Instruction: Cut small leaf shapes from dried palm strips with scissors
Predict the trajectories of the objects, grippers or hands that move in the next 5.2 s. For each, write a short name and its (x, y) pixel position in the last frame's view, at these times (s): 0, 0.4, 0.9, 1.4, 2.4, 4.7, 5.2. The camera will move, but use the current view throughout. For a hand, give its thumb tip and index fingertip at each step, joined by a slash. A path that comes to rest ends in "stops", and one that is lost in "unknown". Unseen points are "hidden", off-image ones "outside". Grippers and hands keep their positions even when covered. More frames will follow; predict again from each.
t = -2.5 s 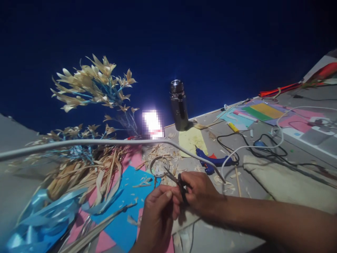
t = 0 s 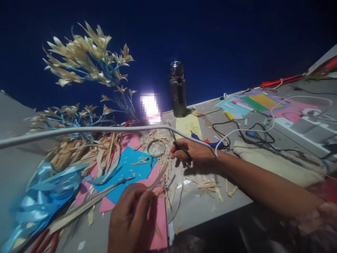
black-handled scissors: (177, 145) (184, 133) (181, 137) (180, 133) (172, 158) (175, 152) (177, 148)
pale dried palm strip: (157, 180) (166, 161) (171, 161) (163, 151) (158, 156) (171, 157) (169, 153)
left hand: (152, 193)/(153, 196) (160, 170)/(159, 175) (163, 157)/(162, 158) (164, 158)/(159, 162) (158, 157)/(156, 154) unknown
right hand: (170, 159)/(173, 156) (175, 151)/(176, 146) (175, 152)/(176, 147) (173, 141)/(175, 147) (171, 173)/(180, 170) (175, 159)/(177, 159) (173, 158)/(173, 154)

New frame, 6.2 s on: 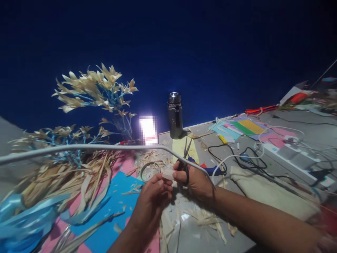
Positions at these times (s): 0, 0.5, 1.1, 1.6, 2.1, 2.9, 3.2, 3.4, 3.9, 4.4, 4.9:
black-handled scissors: (185, 159) (168, 187) (169, 190) (169, 189) (176, 170) (178, 166) (178, 166) (178, 169) (179, 169) stops
pale dried palm strip: (168, 176) (150, 172) (151, 176) (151, 176) (140, 176) (165, 182) (168, 183) (171, 188) (172, 190) (173, 192) (171, 187)
left hand: (168, 183)/(168, 179) (153, 173)/(148, 173) (156, 176)/(152, 181) (155, 178)/(152, 181) (142, 173)/(139, 185) (163, 177)/(162, 184) (166, 179)/(163, 185) (171, 184)/(167, 188) unknown
right hand: (170, 175)/(175, 169) (161, 203)/(170, 201) (162, 211)/(175, 205) (162, 208)/(175, 206) (167, 183)/(174, 184) (168, 179)/(173, 176) (169, 185)/(172, 177) (168, 190)/(172, 180) (171, 194)/(174, 183) (171, 194)/(174, 185) (171, 193)/(172, 183)

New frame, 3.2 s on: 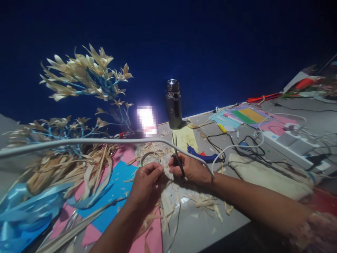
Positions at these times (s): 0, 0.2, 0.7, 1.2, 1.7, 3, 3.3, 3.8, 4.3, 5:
pale dried palm strip: (167, 171) (170, 175) (170, 176) (171, 178) (170, 174) (168, 173) (169, 171) (169, 170) (167, 167) (167, 170)
right hand: (168, 172)/(170, 165) (166, 177)/(171, 168) (169, 180)/(173, 170) (170, 180)/(173, 172) (169, 179)/(170, 170) (169, 173)/(171, 167) (170, 171)/(171, 166) (169, 169)/(171, 165) (168, 168)/(171, 164) (166, 167)/(172, 163)

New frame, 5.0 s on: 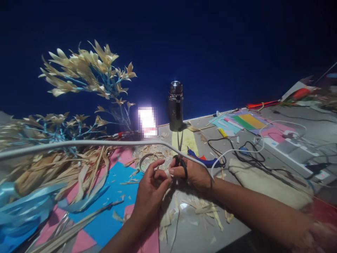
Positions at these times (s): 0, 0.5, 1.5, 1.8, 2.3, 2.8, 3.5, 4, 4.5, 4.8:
black-handled scissors: (180, 155) (177, 156) (167, 179) (167, 178) (168, 178) (173, 176) (174, 183) (173, 177) stops
pale dried palm strip: (168, 173) (165, 171) (155, 167) (155, 167) (155, 167) (155, 171) (152, 177) (152, 169) stops
left hand: (172, 177)/(164, 163) (166, 172)/(163, 174) (157, 165)/(151, 165) (157, 166)/(151, 165) (155, 164)/(150, 166) (156, 171)/(153, 175) (153, 177)/(153, 178) (153, 171)/(150, 172) (152, 167)/(148, 166) (152, 167)/(148, 169)
right hand: (168, 171)/(173, 166) (166, 172)/(170, 170) (161, 195)/(172, 196) (162, 194)/(175, 194) (162, 192)/(176, 195) (172, 190)/(178, 197) (175, 201)/(185, 201) (174, 195)/(185, 194) (172, 195)/(185, 196) (172, 195)/(184, 197)

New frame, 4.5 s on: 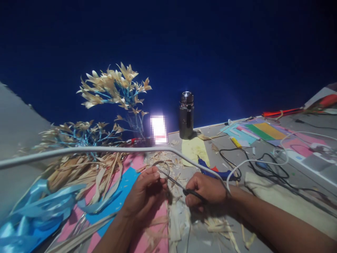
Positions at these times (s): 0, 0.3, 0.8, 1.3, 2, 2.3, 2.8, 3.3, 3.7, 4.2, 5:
black-handled scissors: (184, 189) (184, 189) (183, 187) (183, 190) (182, 183) (185, 177) (193, 165) (194, 162) (195, 165) (193, 175) (180, 189)
pale dried palm strip: (162, 176) (163, 176) (162, 175) (164, 176) (162, 173) (168, 176) (180, 183) (182, 181) (182, 182) (182, 186) (171, 181)
left hand: (163, 175)/(160, 174) (164, 175)/(160, 176) (165, 175)/(160, 176) (164, 176)/(159, 175) (164, 174)/(158, 176) (166, 176)/(163, 177) (178, 183)/(175, 186) (182, 185)/(177, 188) (182, 185)/(176, 186) (184, 188)/(180, 189) (172, 178)/(165, 181)
right hand: (184, 206)/(197, 209) (183, 206)/(196, 210) (183, 203)/(195, 210) (183, 206)/(197, 210) (181, 198)/(190, 206) (179, 196)/(183, 198) (181, 184)/(182, 177) (183, 179)/(185, 174) (180, 185)/(182, 176) (178, 187)/(182, 181) (178, 205)/(187, 212)

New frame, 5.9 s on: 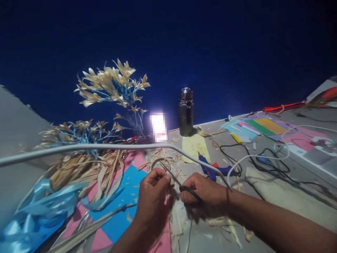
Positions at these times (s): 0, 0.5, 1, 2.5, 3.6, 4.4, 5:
black-handled scissors: (180, 186) (180, 186) (180, 183) (179, 187) (178, 186) (193, 162) (192, 162)
pale dried palm strip: (171, 179) (171, 179) (172, 178) (170, 179) (166, 174) (177, 178) (181, 181)
left hand: (172, 175)/(166, 179) (172, 175)/(166, 180) (172, 174)/(166, 177) (172, 175)/(165, 178) (165, 171)/(161, 174) (176, 177)/(173, 178) (183, 182)/(178, 186)
right hand: (178, 202)/(191, 207) (177, 202)/(191, 210) (175, 197)/(188, 202) (176, 202)/(190, 208) (174, 204)/(183, 209) (178, 184)/(183, 174) (181, 180)/(183, 176)

